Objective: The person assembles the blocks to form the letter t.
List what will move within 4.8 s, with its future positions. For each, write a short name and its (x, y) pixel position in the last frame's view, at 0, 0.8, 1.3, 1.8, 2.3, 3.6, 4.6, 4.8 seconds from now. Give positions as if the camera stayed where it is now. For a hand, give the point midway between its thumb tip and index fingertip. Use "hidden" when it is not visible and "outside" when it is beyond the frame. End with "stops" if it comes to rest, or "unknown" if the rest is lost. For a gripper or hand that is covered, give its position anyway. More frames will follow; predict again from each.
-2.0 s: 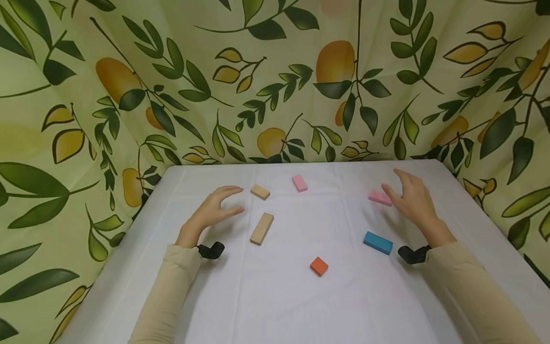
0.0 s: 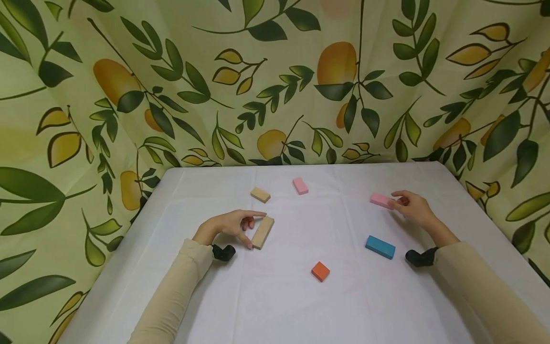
long plain wooden block: (263, 232) (263, 232) (264, 233) (267, 229) (272, 225) (285, 222) (298, 222) (301, 223)
left hand: (260, 233) (261, 233) (263, 234) (265, 231) (270, 227) (285, 224) (299, 225) (301, 225)

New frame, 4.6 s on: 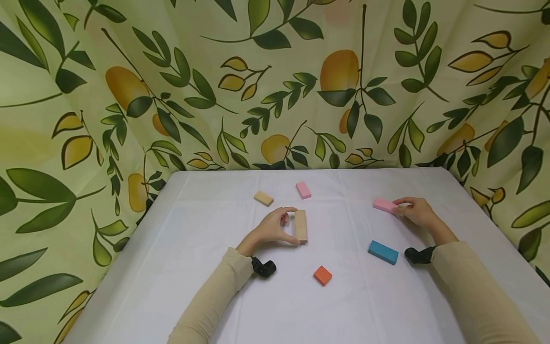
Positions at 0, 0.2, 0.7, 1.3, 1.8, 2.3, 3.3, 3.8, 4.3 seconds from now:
left hand: (301, 228) (303, 228) (307, 228) (308, 228) (308, 228) (307, 228) (310, 235) stops

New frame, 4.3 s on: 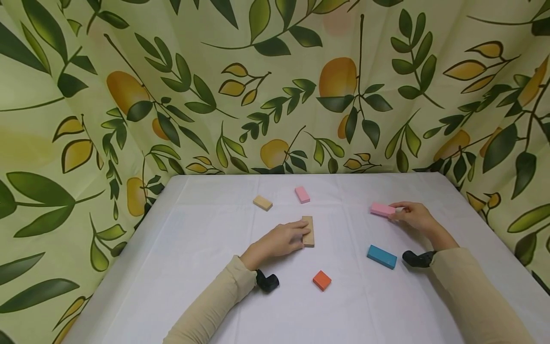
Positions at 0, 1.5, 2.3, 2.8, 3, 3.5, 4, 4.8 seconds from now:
pink rectangular block: (382, 210) (372, 208) (363, 208) (358, 208) (356, 208) (352, 209) (347, 209) (341, 210)
right hand: (395, 212) (383, 210) (374, 210) (369, 210) (367, 209) (363, 210) (358, 211) (351, 211)

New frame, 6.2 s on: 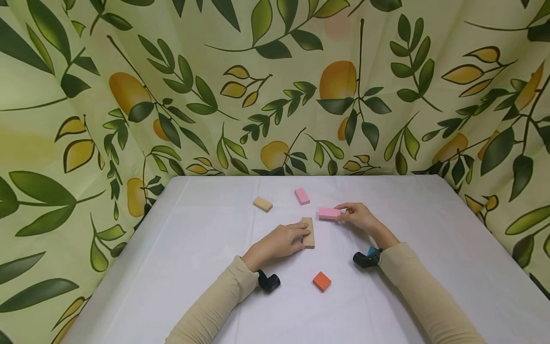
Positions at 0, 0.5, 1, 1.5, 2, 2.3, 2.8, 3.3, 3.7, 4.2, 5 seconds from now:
pink rectangular block: (329, 213) (325, 213) (322, 213) (319, 213) stops
right hand: (340, 214) (335, 213) (331, 213) (329, 214) (327, 214) (326, 216) (326, 216) (326, 214) (329, 212) (322, 220) (315, 229)

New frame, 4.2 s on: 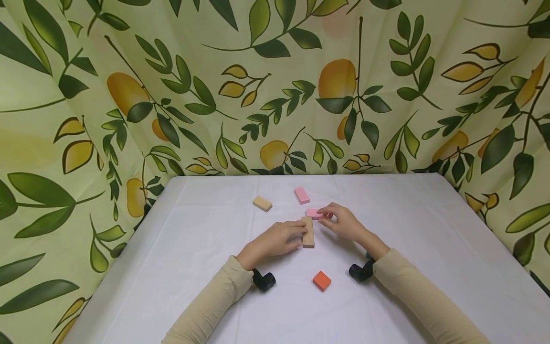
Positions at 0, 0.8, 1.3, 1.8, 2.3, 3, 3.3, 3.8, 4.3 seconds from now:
left hand: (307, 239) (300, 235) (293, 230) (287, 225) (281, 219) (272, 211) (269, 208) (264, 204) (261, 203)
right hand: (322, 219) (315, 229) (314, 231) stops

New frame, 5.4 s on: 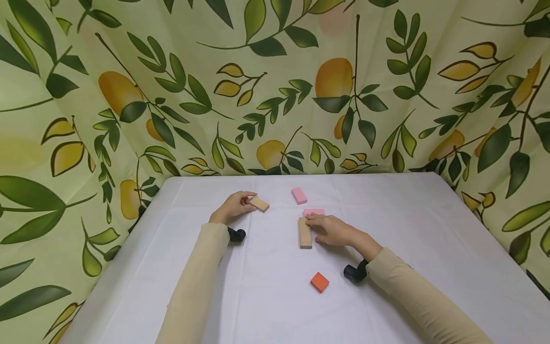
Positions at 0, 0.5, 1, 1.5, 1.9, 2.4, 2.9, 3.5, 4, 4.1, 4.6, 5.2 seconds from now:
short plain wooden block: (260, 204) (260, 204) (260, 205) (260, 205) (261, 205) (262, 204) (265, 204) (268, 204) (272, 205) (273, 206) (277, 208) (281, 209)
left hand: (257, 203) (257, 204) (257, 205) (256, 206) (257, 206) (258, 206) (260, 206) (264, 207) (268, 208) (269, 208) (274, 210) (278, 211)

